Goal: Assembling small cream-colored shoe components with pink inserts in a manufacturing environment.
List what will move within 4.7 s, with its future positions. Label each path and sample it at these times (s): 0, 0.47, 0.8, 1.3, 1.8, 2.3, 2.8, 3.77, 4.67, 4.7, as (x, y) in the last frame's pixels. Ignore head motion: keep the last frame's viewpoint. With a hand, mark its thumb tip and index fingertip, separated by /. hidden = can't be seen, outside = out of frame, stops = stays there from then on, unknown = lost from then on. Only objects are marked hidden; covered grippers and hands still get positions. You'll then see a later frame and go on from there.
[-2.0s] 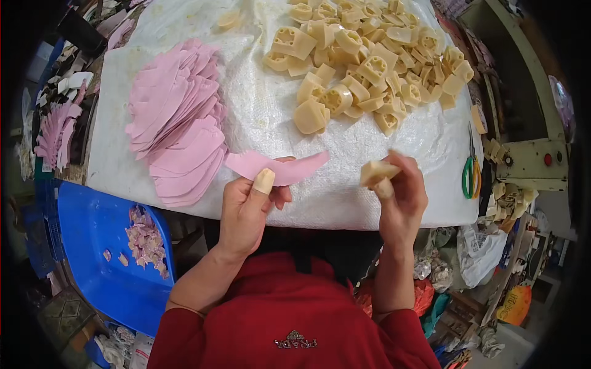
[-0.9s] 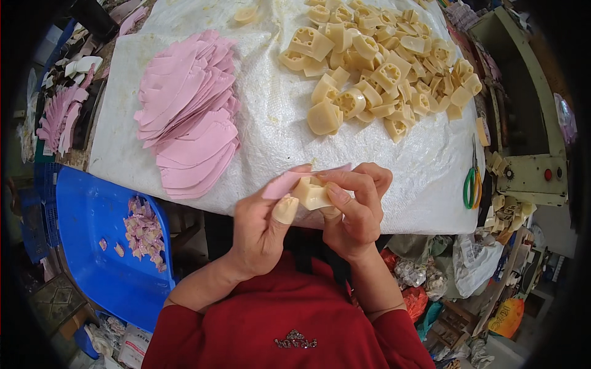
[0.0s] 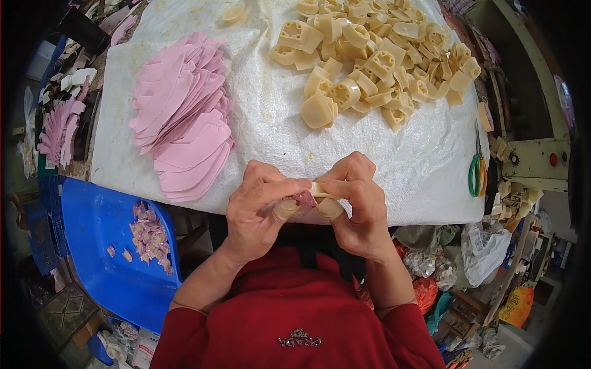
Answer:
pink glitter strip: (305, 198) (296, 176) (290, 160) (332, 202) (324, 195) (334, 210) (319, 214) (311, 206) (301, 181) (300, 179)
cream plastic heel: (319, 190) (299, 182) (284, 177) (321, 204) (313, 195) (320, 202) (315, 190) (328, 207) (308, 202) (308, 201)
left hand: (297, 199)/(301, 178) (316, 208)/(305, 207) (271, 190)/(276, 186) (309, 217)/(309, 214) (303, 203)/(301, 205) (312, 215)/(306, 212) (316, 197)/(309, 186) (313, 224)/(322, 174) (295, 193)/(302, 158) (292, 187)/(299, 155)
right hand: (322, 205)/(318, 192) (318, 216)/(308, 203) (311, 213)/(317, 194) (359, 197)/(336, 189) (344, 194)/(321, 176) (320, 194)/(317, 161) (323, 200)/(323, 185) (329, 221)/(335, 183) (319, 205)/(299, 182) (323, 203)/(301, 179)

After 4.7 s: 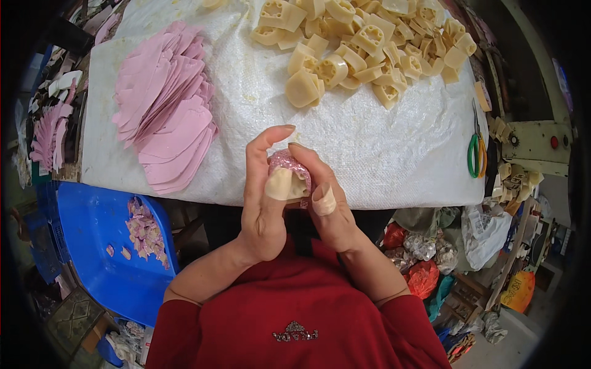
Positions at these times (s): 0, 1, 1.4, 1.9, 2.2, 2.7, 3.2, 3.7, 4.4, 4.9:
pink glitter strip: (286, 161) (296, 187) (306, 201) (316, 197) (313, 189) (173, 212) hidden hidden hidden hidden
cream plastic heel: (295, 184) (298, 169) (305, 184) (305, 184) (302, 184) (170, 207) hidden hidden hidden hidden
pink glitter strip: hidden hidden hidden hidden hidden hidden (174, 136) (216, 119) (242, 139) (252, 139)
cream plastic heel: (303, 89) (303, 89) (303, 89) (303, 89) (303, 89) (303, 89) (303, 89) (308, 96) (314, 105) (347, 108)
cream plastic heel: hidden hidden hidden hidden hidden hidden hidden hidden (313, 87) (328, 97)
left hand: (277, 170)/(285, 137) (306, 187)/(295, 150) (295, 198)/(309, 160) (318, 189)/(301, 167) (312, 184)/(291, 168) (190, 206)/(157, 195) (144, 197)/(135, 185) (182, 178)/(154, 155) (221, 140)/(258, 124) (234, 140)/(266, 133)
right hand: (312, 185)/(287, 161) (309, 174)/(308, 156) (312, 168)/(313, 171) (317, 163)/(304, 160) (320, 163)/(300, 158) (252, 154)/(237, 131) (203, 138)/(182, 129) (262, 136)/(245, 126) (328, 117)/(321, 89) (338, 133)/(325, 100)

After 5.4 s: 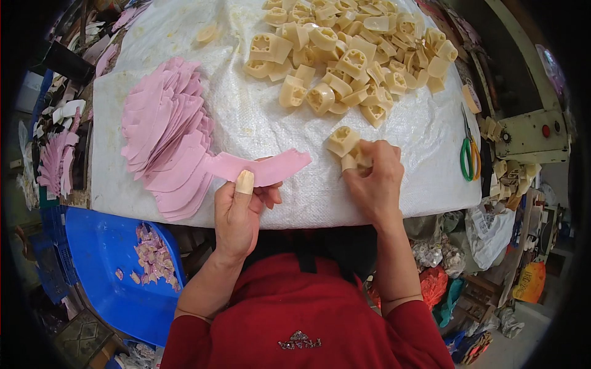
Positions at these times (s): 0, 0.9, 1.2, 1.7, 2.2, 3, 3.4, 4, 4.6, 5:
pink glitter strip: (260, 171) (273, 173) (277, 177) (278, 183) (274, 187) (293, 196) (291, 187) (288, 173) (330, 199) (322, 210)
cream plastic heel: (363, 157) (371, 169) (353, 191) (298, 204) (296, 196) (307, 189) (295, 189) (277, 189) (320, 204) (306, 205)
left hand: (241, 171)/(271, 162) (259, 171)/(283, 165) (265, 177)/(288, 166) (271, 194)/(298, 175) (268, 198)/(288, 178) (293, 204)/(293, 187) (308, 206)/(297, 208) (275, 204)/(275, 201) (310, 214)/(312, 212) (300, 214)/(292, 214)
right hand: (354, 163)/(359, 147) (376, 177)/(374, 143) (351, 196)/(362, 172) (305, 201)/(309, 194) (306, 198)/(305, 190) (309, 201)/(305, 192) (310, 219)/(301, 210) (314, 216)/(322, 201) (344, 204)/(324, 194) (338, 200)/(320, 191)

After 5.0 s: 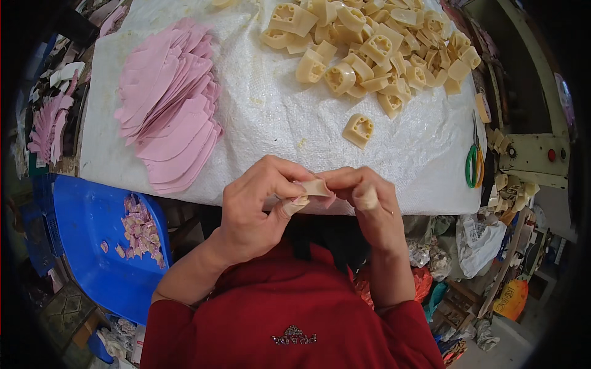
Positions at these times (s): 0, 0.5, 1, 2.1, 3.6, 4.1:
pink glitter strip: (330, 196) (338, 196) (322, 200) (313, 194) (294, 169) (327, 173)
cream plastic heel: (314, 188) (322, 187) (321, 182) (330, 195) (304, 183) (312, 179)
left hand: (305, 198)/(297, 197) (314, 197)/(307, 188) (317, 186)/(311, 176) (315, 215)/(324, 160) (264, 182)/(300, 133) (327, 208)/(303, 144)
right hand: (348, 187)/(327, 176) (324, 176)/(318, 154) (327, 182)/(331, 172) (327, 214)/(342, 165) (330, 178)/(296, 158) (318, 186)/(319, 164)

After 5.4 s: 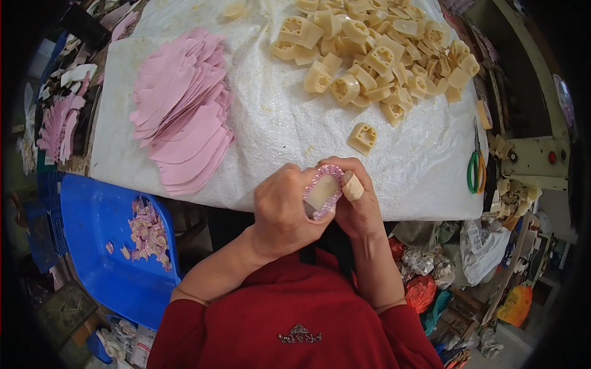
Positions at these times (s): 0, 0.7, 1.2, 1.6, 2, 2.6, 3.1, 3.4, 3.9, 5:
pink glitter strip: (335, 180) (137, 216) hidden hidden hidden hidden hidden hidden hidden hidden
cream plastic heel: (322, 192) (135, 208) hidden hidden hidden hidden hidden hidden hidden hidden
cream plastic heel: (362, 138) (362, 138) (362, 138) (362, 138) (362, 138) (362, 138) (385, 136) (362, 179) (328, 189) (331, 173)
pink glitter strip: hidden (192, 145) (188, 146) (244, 149) (311, 159) (299, 178) (302, 144) (308, 161) (300, 167) (315, 179)
pink glitter strip: hidden hidden (196, 168) (193, 172) (291, 171) (300, 140) stops
left hand: (325, 192)/(313, 178) (149, 208)/(127, 199) (198, 190)/(194, 173) (238, 209)/(226, 182) (310, 207)/(302, 181) (317, 196)/(325, 165) (286, 148)/(302, 129) (285, 158)/(311, 149) (295, 175)/(324, 164) (308, 182)/(312, 165)
right hand: (342, 175)/(326, 162) (264, 151)/(247, 133) (230, 143)/(217, 141) (302, 157)/(285, 143) (348, 172)/(356, 164) (344, 191)/(341, 181) (387, 150)/(389, 131) (359, 191)/(378, 166) (335, 188)/(343, 178) (335, 188)/(332, 175)

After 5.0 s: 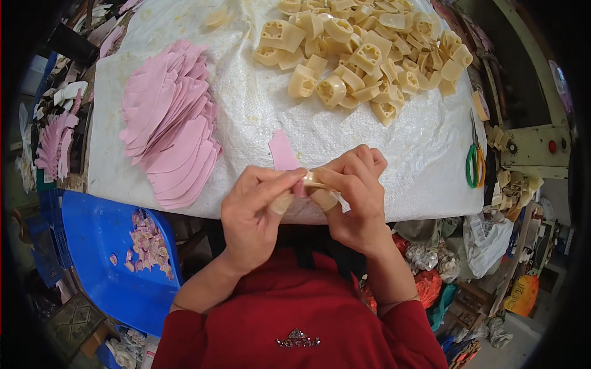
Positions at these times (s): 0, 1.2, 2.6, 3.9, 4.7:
cream plastic heel: (315, 180) (311, 212) (315, 195) (305, 208) (298, 197)
pink glitter strip: (299, 187) (328, 194) (324, 214) (295, 188) (286, 190)
left hand: (294, 190)/(296, 173) (305, 222)/(304, 220) (313, 201)/(307, 189) (293, 206)/(299, 161) (292, 201)/(279, 154)
right hand: (323, 194)/(317, 182) (356, 198)/(335, 180) (329, 197)/(322, 181) (309, 218)/(306, 179) (314, 212)/(291, 177)

